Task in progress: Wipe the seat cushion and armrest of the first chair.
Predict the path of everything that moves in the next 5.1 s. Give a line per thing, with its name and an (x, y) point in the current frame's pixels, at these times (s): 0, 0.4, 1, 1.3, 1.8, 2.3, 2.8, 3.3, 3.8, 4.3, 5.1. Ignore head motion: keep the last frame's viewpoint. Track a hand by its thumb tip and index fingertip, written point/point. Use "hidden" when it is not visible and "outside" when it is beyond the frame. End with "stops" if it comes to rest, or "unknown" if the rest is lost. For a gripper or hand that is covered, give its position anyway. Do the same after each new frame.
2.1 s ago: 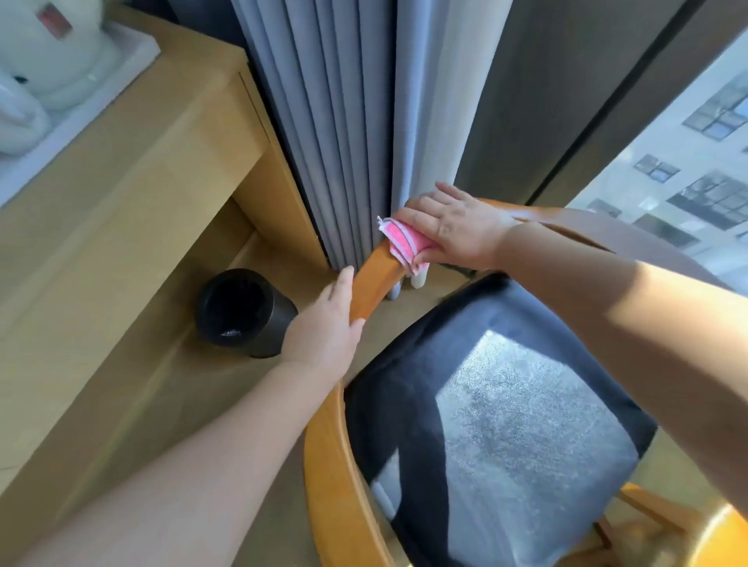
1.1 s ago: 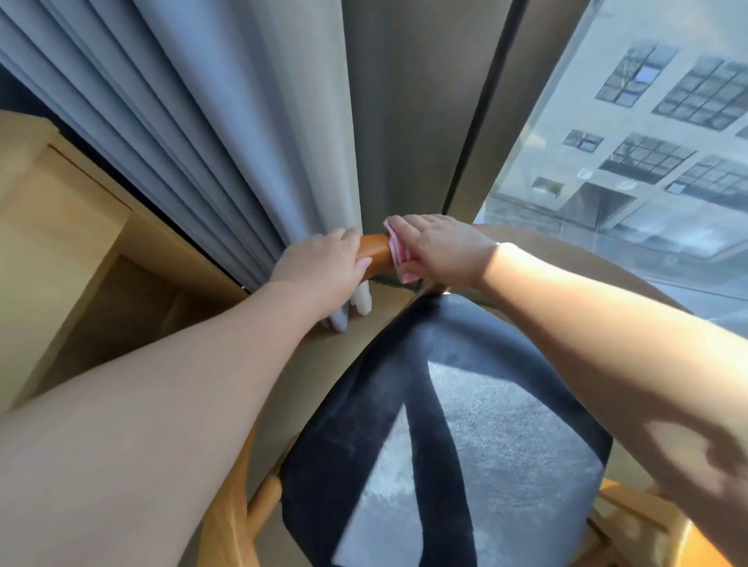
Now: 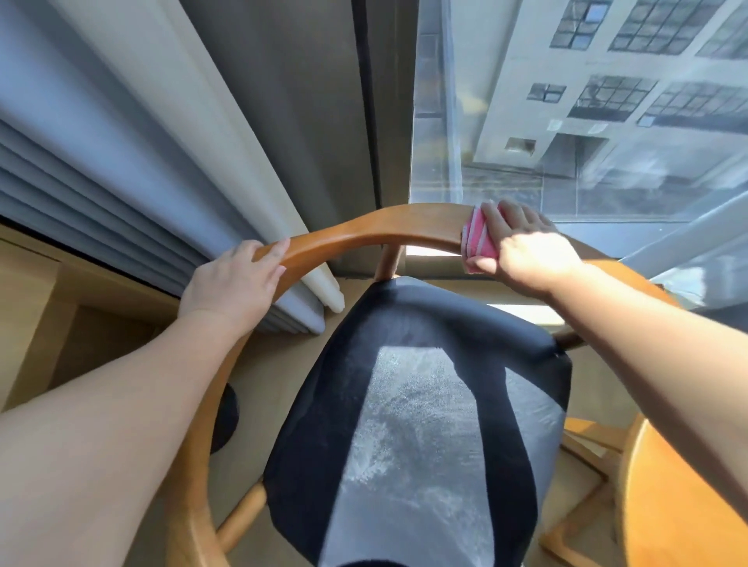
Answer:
pink cleaning cloth: (478, 238) (475, 237) (555, 265) (598, 287) (647, 316) (416, 366) (295, 427) (198, 413) (298, 248) (226, 328) outside
left hand: (282, 262)/(284, 228) (386, 266)/(413, 211) (424, 277)/(457, 216) (423, 279)/(455, 218) (424, 296)/(439, 242) (246, 496)/(249, 439) outside outside outside outside outside
right hand: (467, 261)/(488, 201) (468, 249)/(489, 196) (540, 286)/(576, 230) (583, 307)/(625, 251) (658, 340)/(695, 300) (426, 388)/(422, 369) (299, 433)/(281, 444) (181, 437)/(213, 385) (279, 264)/(311, 255) (199, 350)/(256, 311) outside

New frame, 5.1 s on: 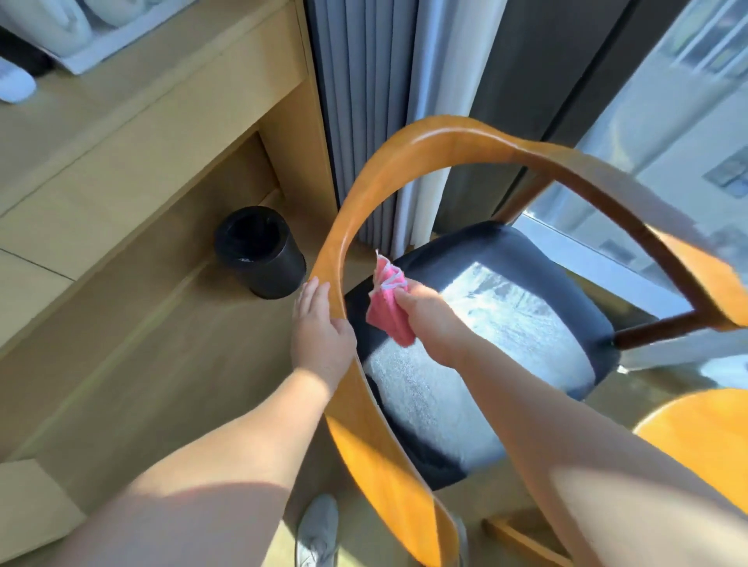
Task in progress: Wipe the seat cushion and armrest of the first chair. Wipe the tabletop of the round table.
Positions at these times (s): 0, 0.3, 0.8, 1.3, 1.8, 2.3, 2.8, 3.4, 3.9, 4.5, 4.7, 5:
pink cleaning cloth: (389, 304) (433, 356) outside hidden hidden hidden hidden outside outside outside outside outside
left hand: (333, 315)/(325, 279) (384, 352)/(390, 317) outside unknown
right hand: (394, 294)/(382, 297) (445, 342)/(414, 341) outside unknown

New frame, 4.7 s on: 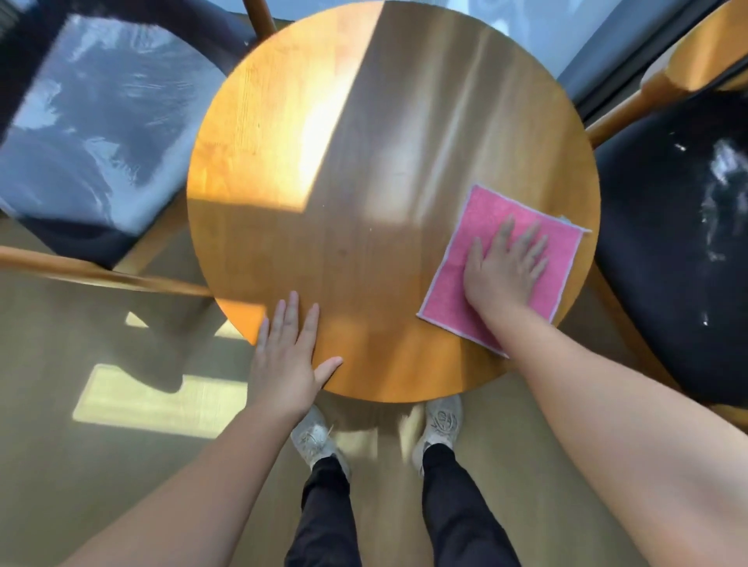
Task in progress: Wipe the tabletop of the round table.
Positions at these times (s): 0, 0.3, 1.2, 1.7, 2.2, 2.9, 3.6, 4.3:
pink cleaning cloth: (504, 271) (484, 232) (422, 336) (417, 277) (415, 195) (354, 345) (339, 196) (304, 192)
left hand: (339, 351)/(311, 300) (323, 358)/(297, 314) (290, 352)/(278, 313) (284, 348)/(280, 311) (284, 347)/(282, 310) (204, 338)/(227, 285) (199, 335)/(227, 279) (189, 359)/(212, 302)
right hand: (476, 241)/(511, 218) (436, 209)/(456, 177) (370, 356)/(383, 314) (370, 280)/(378, 234) (366, 187)/(380, 148) (307, 371)/(310, 329) (290, 195)/(291, 157) (254, 203)/(259, 165)

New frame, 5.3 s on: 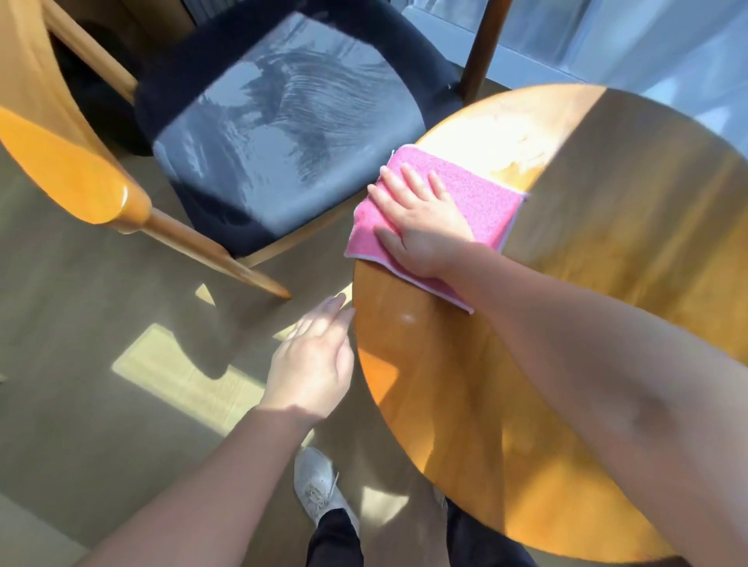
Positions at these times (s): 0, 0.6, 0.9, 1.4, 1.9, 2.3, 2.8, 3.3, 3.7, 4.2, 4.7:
pink cleaning cloth: (436, 224) (540, 203) (522, 174) (522, 154) (655, 290) (654, 288) (567, 147) (696, 194) outside outside outside
left hand: (341, 337)/(349, 314) (449, 261)/(437, 230) (449, 262)/(435, 227) (446, 263)/(434, 227) (450, 262)/(433, 227) (502, 271)/(492, 232) (504, 280)/(487, 244) (504, 278)/(484, 244) (508, 279)/(485, 242) (634, 364)/(635, 306) (636, 367)/(634, 306)
right hand: (378, 224)/(374, 186) (492, 189)/(500, 153) (474, 167)/(481, 147) (479, 133)/(488, 99) (606, 259)/(624, 229) (605, 255)/(619, 225) (524, 127)/(530, 90) (661, 152)/(689, 125) (719, 240)/outside (720, 240)/outside outside

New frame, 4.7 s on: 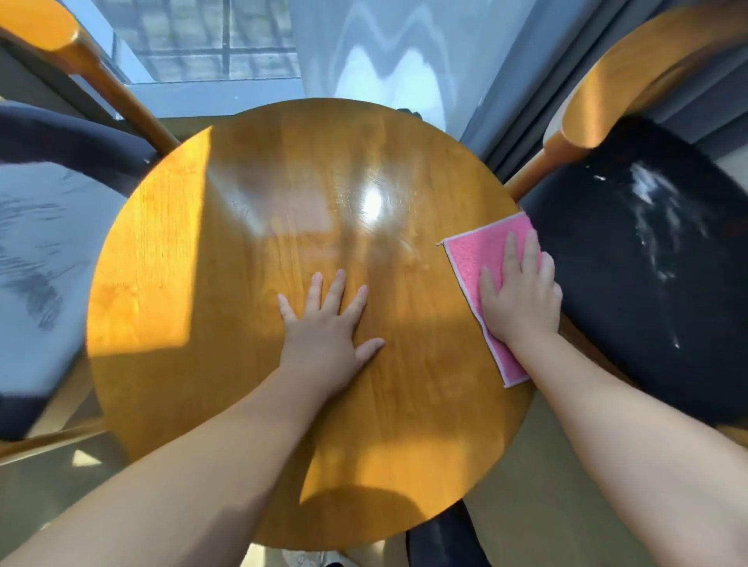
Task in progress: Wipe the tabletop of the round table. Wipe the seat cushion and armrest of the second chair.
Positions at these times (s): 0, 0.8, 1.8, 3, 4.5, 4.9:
pink cleaning cloth: (503, 290) (346, 327) hidden hidden (603, 210) (617, 199)
left hand: (384, 333)/(365, 279) (188, 426)/(194, 388) unknown
right hand: (488, 268)/(516, 239) (280, 351)/(283, 321) unknown

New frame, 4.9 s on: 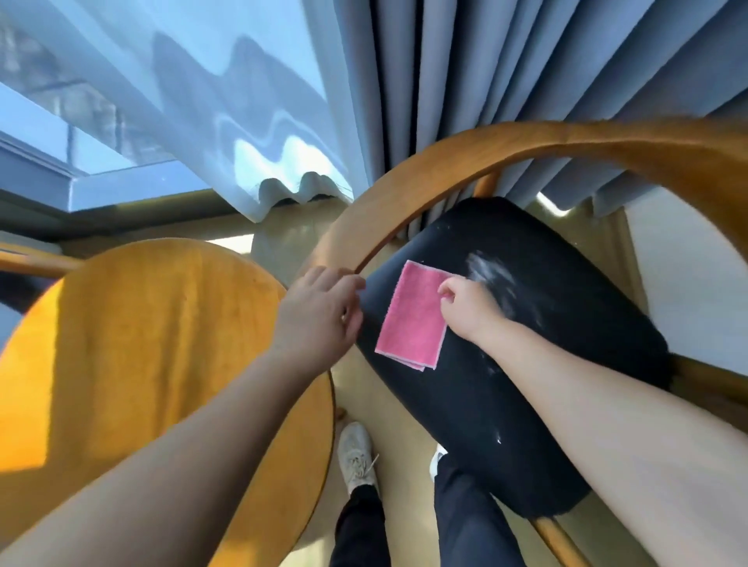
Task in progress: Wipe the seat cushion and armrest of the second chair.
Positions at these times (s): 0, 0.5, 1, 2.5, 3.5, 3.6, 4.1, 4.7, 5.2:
pink cleaning cloth: (416, 314) (419, 311) (385, 304) (433, 357) (439, 322) (444, 292) (456, 245) (494, 346) (492, 311)
left hand: (358, 306)/(361, 290) (337, 274)/(354, 241) (339, 274)/(357, 243) (345, 271)/(360, 242) (373, 339)/(391, 298) (373, 339)/(390, 298) (372, 338)/(391, 301) (393, 333)/(407, 299) (405, 352)/(425, 313)
right hand: (449, 296)/(437, 291) (395, 303)/(416, 277) (357, 319)/(359, 286) (407, 363)/(417, 335) (412, 319)/(416, 290) (419, 286)/(422, 256) (431, 238)/(435, 215) (470, 338)/(484, 311) (468, 305)/(479, 276)

